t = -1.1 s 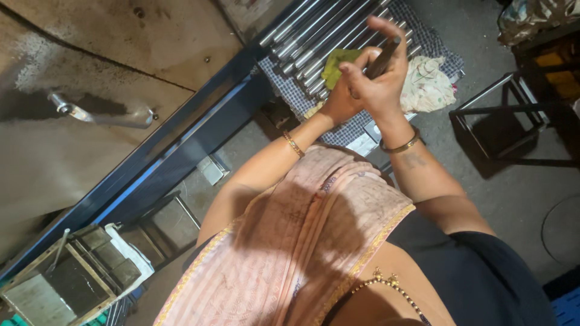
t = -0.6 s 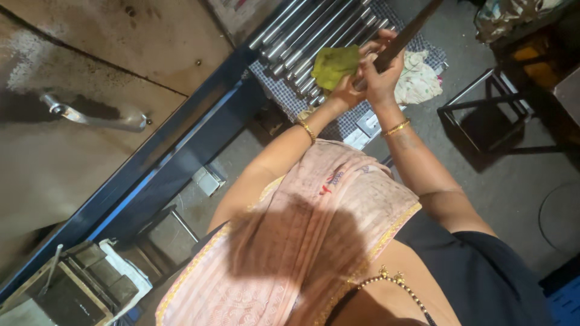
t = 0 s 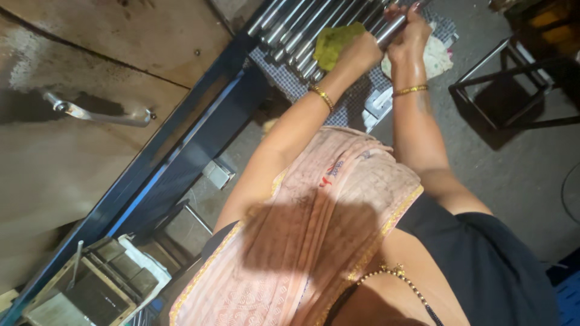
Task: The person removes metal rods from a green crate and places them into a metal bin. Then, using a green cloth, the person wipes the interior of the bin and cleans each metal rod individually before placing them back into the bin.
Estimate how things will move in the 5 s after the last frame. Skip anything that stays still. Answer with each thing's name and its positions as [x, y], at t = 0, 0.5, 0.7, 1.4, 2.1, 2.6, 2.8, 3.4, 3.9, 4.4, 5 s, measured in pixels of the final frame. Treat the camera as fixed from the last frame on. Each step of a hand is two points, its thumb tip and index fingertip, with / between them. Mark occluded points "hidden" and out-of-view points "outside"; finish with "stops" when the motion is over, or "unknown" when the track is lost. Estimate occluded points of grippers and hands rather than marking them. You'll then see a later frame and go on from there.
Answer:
hollow steel tube: [379, 42] [321, 102] [268, 137] [235, 138] [228, 172] [209, 204] [201, 217] [190, 252] [190, 259] [187, 261] [186, 266]
cleaning rod wrapped in beige rag: [411, 11] [415, 42] [390, 70] [347, 86] [138, 291] stops
left hand: [381, 50]/[376, 50] [341, 96]/[338, 95] [294, 130]/[291, 127] [241, 137]/[236, 134] [250, 162]/[239, 161] [235, 186]/[221, 184] [227, 195]/[212, 195] [210, 228]/[199, 229] [212, 229]/[191, 223] [202, 243]/[184, 243] [204, 244]/[197, 242]
right hand: outside [436, 23]/[422, 22] [447, 31]/[434, 35] [398, 15]/[407, 7] [260, 163]/[242, 153] [227, 206]/[212, 196] [210, 205]/[203, 199] [199, 259]/[178, 261] [193, 280]/[174, 278] [190, 268]/[179, 271] [197, 258]/[182, 259]

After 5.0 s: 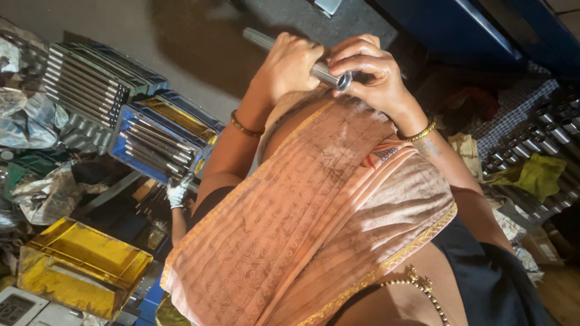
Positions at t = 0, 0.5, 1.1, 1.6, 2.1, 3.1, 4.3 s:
hollow steel tube: [298, 60] [286, 29] [320, 55] [316, 65] [324, 61] [338, 41] outside
left hand: [323, 73]/[322, 59] outside/[264, 13] [306, 6]/[308, 24] [328, 29]/[332, 50] [313, 15]/[321, 34] [338, 16]/[351, 16] outside
right hand: [331, 93]/[332, 72] [359, 72]/[371, 34] [319, 95]/[328, 60] [297, 110]/[299, 74] [315, 95]/[327, 71] [329, 59]/[335, 35] [347, 66]/[344, 51]

